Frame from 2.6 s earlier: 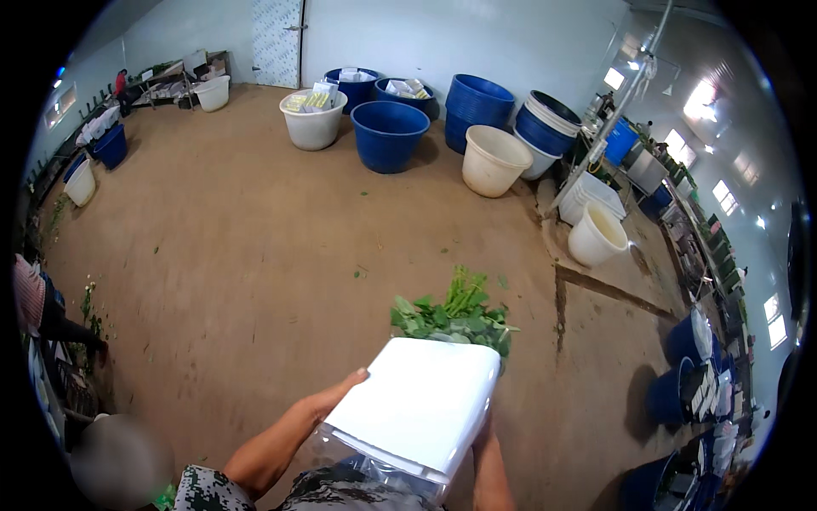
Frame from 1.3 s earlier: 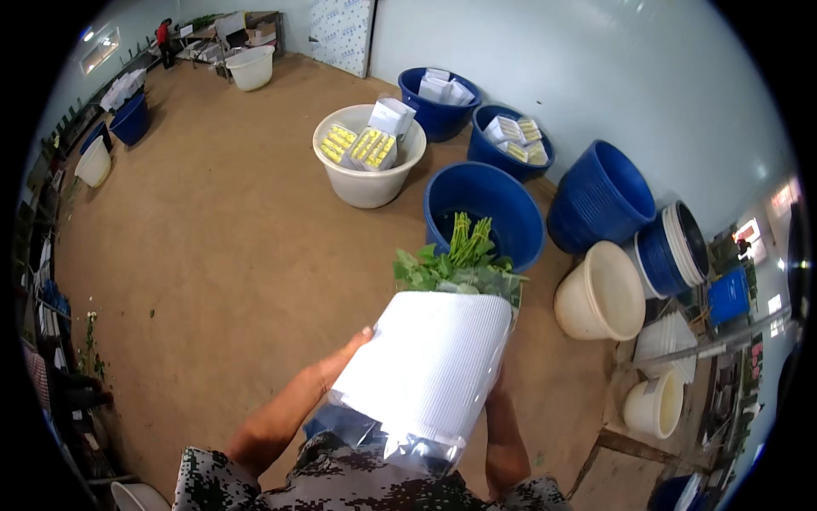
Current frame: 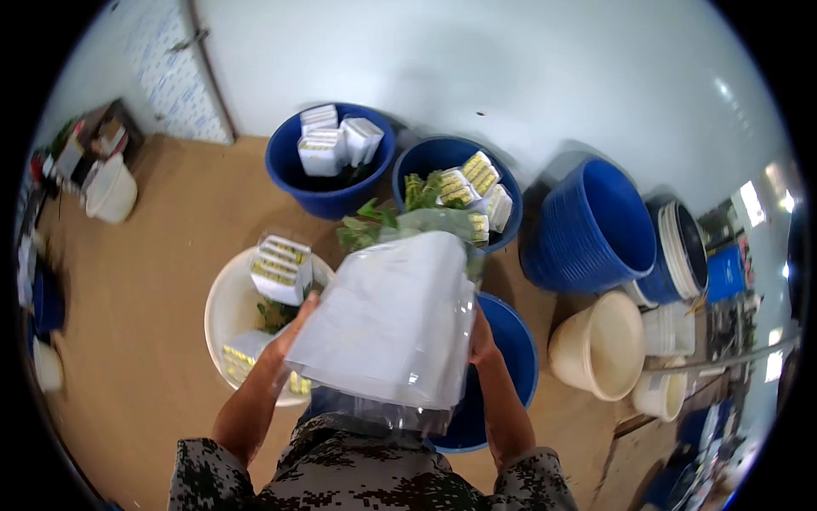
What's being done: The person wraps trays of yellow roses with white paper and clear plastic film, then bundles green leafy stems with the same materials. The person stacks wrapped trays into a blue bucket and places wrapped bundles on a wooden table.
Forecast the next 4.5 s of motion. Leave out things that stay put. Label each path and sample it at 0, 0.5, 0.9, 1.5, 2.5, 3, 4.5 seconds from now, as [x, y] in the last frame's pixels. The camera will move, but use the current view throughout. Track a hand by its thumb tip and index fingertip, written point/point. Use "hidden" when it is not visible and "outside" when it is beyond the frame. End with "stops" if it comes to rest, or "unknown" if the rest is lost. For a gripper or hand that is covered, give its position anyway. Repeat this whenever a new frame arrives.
wrapped yellow rose bundle: [393, 313] [346, 192] [367, 161] [399, 146] [448, 156] stops
wrapped yellow rose bundle: hidden [411, 219] [416, 173] [436, 161] [433, 156] [424, 154] [449, 152]
wrapped yellow rose bundle: [454, 189] [454, 189] [454, 189] [454, 189] [454, 189] [454, 189] [443, 205]
wrapped yellow rose bundle: [477, 227] [477, 227] [477, 227] [477, 227] [477, 227] [477, 227] [465, 247]
left hand: [315, 292]/[345, 300] [307, 162]/[328, 175] [345, 133]/[357, 150] [383, 123]/[389, 141] [410, 154]/[405, 176] [396, 162]/[396, 173] [452, 218]/[445, 215]
right hand: [471, 301]/[448, 298] [435, 202]/[415, 214] [433, 183]/[414, 192] [452, 174]/[435, 178] [443, 173]/[436, 193] [440, 170]/[431, 186] [462, 253]/[461, 262]

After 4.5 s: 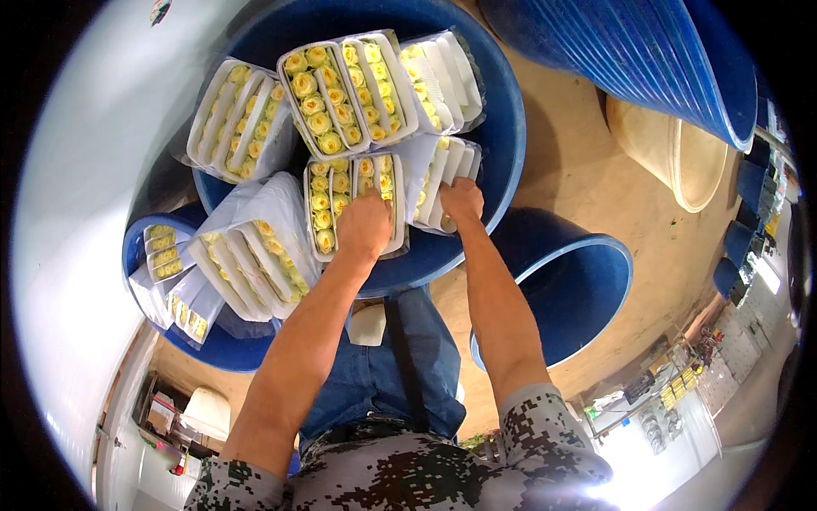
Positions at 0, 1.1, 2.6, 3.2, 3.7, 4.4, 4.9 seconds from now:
wrapped yellow rose bundle: [240, 121] [240, 121] [257, 94] [260, 95] [245, 114] [254, 130] [243, 133]
wrapped yellow rose bundle: [255, 253] [255, 253] [255, 253] [242, 215] [279, 211] [279, 220] [282, 225]
wrapped yellow rose bundle: [354, 204] [354, 222] [354, 222] [354, 222] [354, 222] [354, 222] [371, 229]
wrapped yellow rose bundle: [440, 181] [452, 196] stops
left hand: [388, 203]/[373, 206] [356, 134]/[344, 140] [241, 95]/[236, 88] [254, 99]/[253, 98] [250, 125]/[249, 128] [261, 145]/[254, 146] [243, 142]/[235, 136]
right hand: [442, 184]/[451, 191] [488, 114]/[488, 114] [461, 111]/[464, 109] [267, 228]/[277, 224] [286, 227]/[294, 223] [285, 254]/[292, 250] [395, 265]/[388, 263]

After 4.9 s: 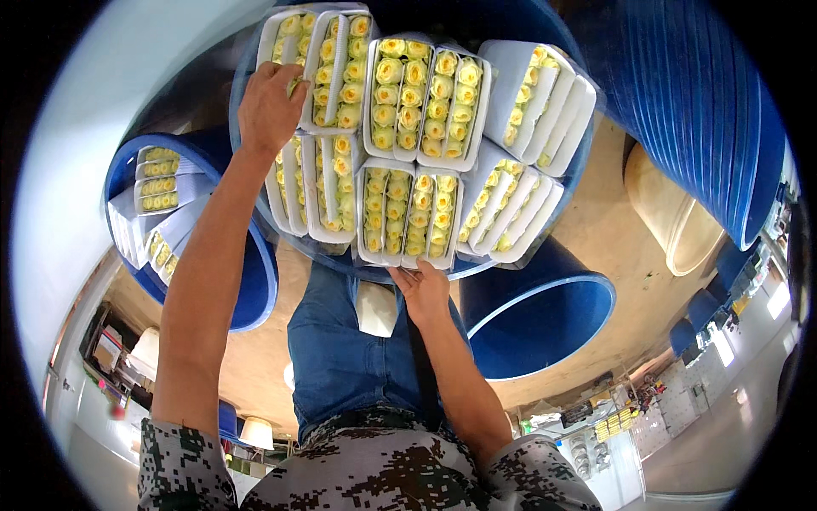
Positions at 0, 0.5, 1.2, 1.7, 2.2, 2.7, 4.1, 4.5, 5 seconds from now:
wrapped yellow rose bundle: [408, 215] [417, 167] [426, 143] [426, 143] [426, 143] [426, 143] hidden hidden hidden
left hand: [306, 79]/[297, 68] [307, 83]/[302, 77] [278, 219]/[269, 197] [303, 317]/[300, 305] [291, 269]/[292, 266] [396, 285]/[398, 281] [511, 349]/[508, 347] [529, 354]/[525, 352] [569, 386]/[567, 384]
right hand: [420, 256]/[410, 251] [417, 224]/[403, 219] [408, 263]/[414, 247] [460, 309]/[455, 301] [419, 373]/[415, 366] [411, 376]/[406, 369] [451, 403]/[448, 397] [424, 389]/[423, 390] [468, 390]/[466, 385]

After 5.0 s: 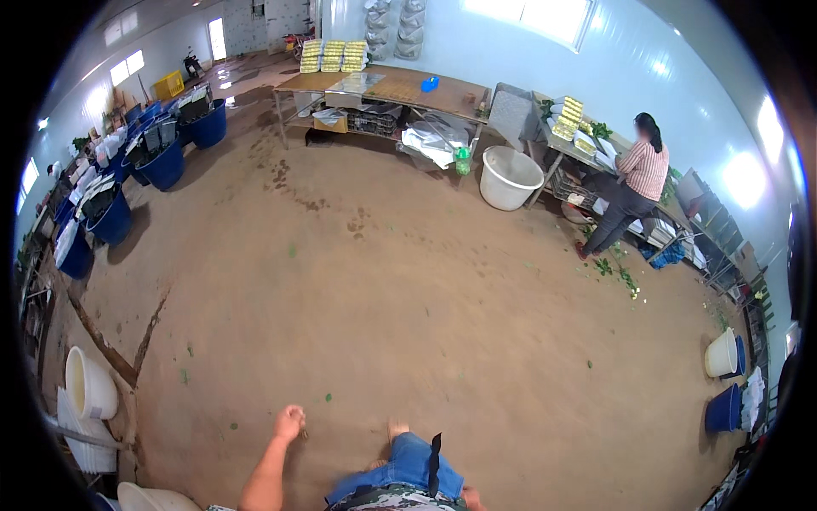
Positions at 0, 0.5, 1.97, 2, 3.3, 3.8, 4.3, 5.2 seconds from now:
left hand: [299, 411]/[302, 411] [305, 430]/[310, 434] [264, 192]/[266, 194] [261, 184]/[262, 186] [338, 50]/[339, 58] [337, 48]/[338, 57] [332, 43]/[335, 48] [343, 77]/[353, 79]
right hand: [455, 487]/[453, 490] [444, 326]/[443, 330] [363, 132]/[363, 137] [362, 129]/[362, 134] [366, 50]/[362, 57] [365, 47]/[361, 53] [368, 46]/[366, 51] [345, 42]/[355, 51]

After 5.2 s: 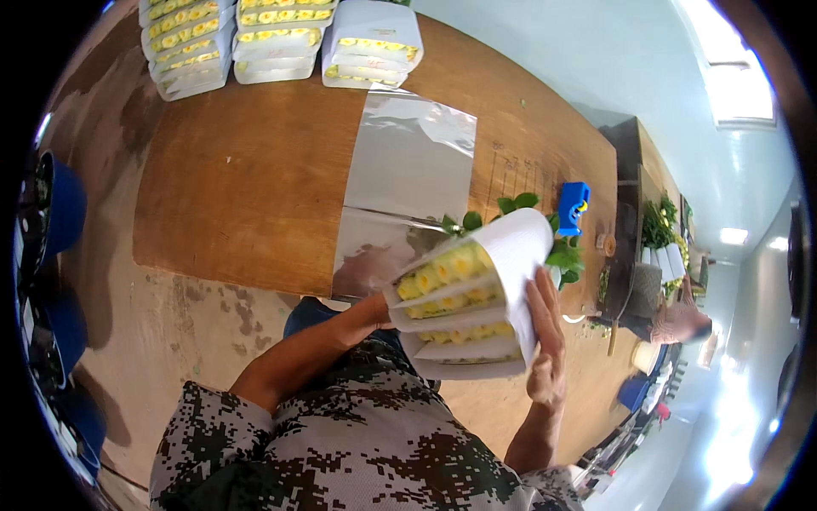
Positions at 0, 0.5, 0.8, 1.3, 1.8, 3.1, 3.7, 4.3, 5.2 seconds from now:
rose bundle in white paper: [475, 296] [407, 241] [411, 235] [404, 240] [420, 235] stops
clear plastic film sheet: [402, 192] [402, 192] [402, 192] [402, 192] [402, 192] [402, 192] [402, 192] [402, 192] [422, 142]
left hand: [429, 286]/[452, 268] [378, 270]/[405, 273] [394, 267]/[413, 265] [374, 267]/[390, 272] [302, 315]/[306, 320] [326, 302]/[329, 296] [333, 288]/[335, 286] [336, 279]/[336, 281] [324, 297]/[314, 302]
right hand: [545, 358]/[533, 283] [392, 192]/[397, 181] [397, 189]/[404, 181] [384, 194]/[394, 189] [395, 190]/[406, 168] [358, 319]/[357, 313] [358, 311]/[359, 304] [351, 303]/[355, 298] [359, 289]/[362, 288]

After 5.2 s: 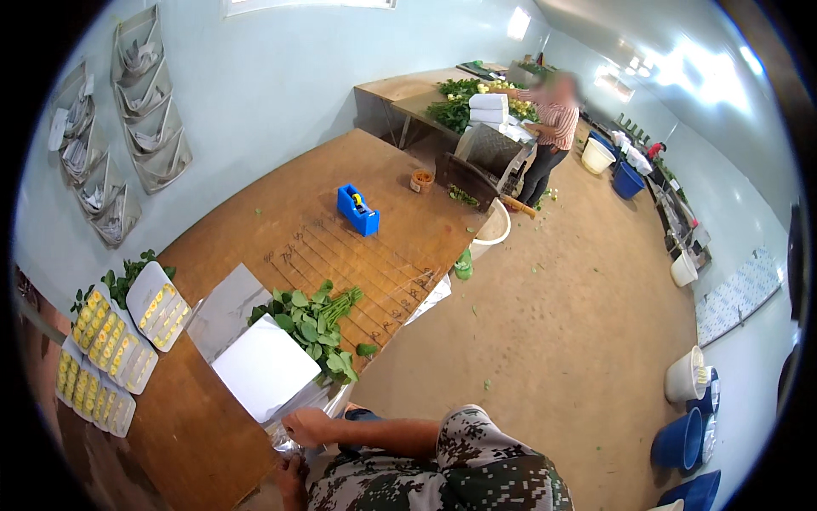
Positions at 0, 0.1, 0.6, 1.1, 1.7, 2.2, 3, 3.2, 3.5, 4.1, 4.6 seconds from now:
clear plastic film sheet: [232, 319] [237, 319] [236, 319] [235, 321] [237, 319] [297, 390] [300, 410] stops
left hand: [294, 455]/[294, 463] [298, 459]/[299, 465] [281, 458]/[278, 455] [292, 455]/[286, 450] [300, 457]/[285, 449] [304, 461]/[296, 459] [289, 438]/[297, 449] [294, 438]/[300, 451] [300, 439]/[304, 452] [324, 458]/[322, 464] [298, 436]/[277, 422]
right hand: [291, 431]/[296, 428] [293, 429]/[297, 427] [295, 436]/[290, 430] [301, 452]/[291, 435] [295, 420]/[298, 419] [301, 408]/[301, 405] [322, 435]/[316, 419] [323, 432]/[321, 420] [320, 428]/[319, 423] [313, 417]/[315, 414] [311, 423]/[314, 420]

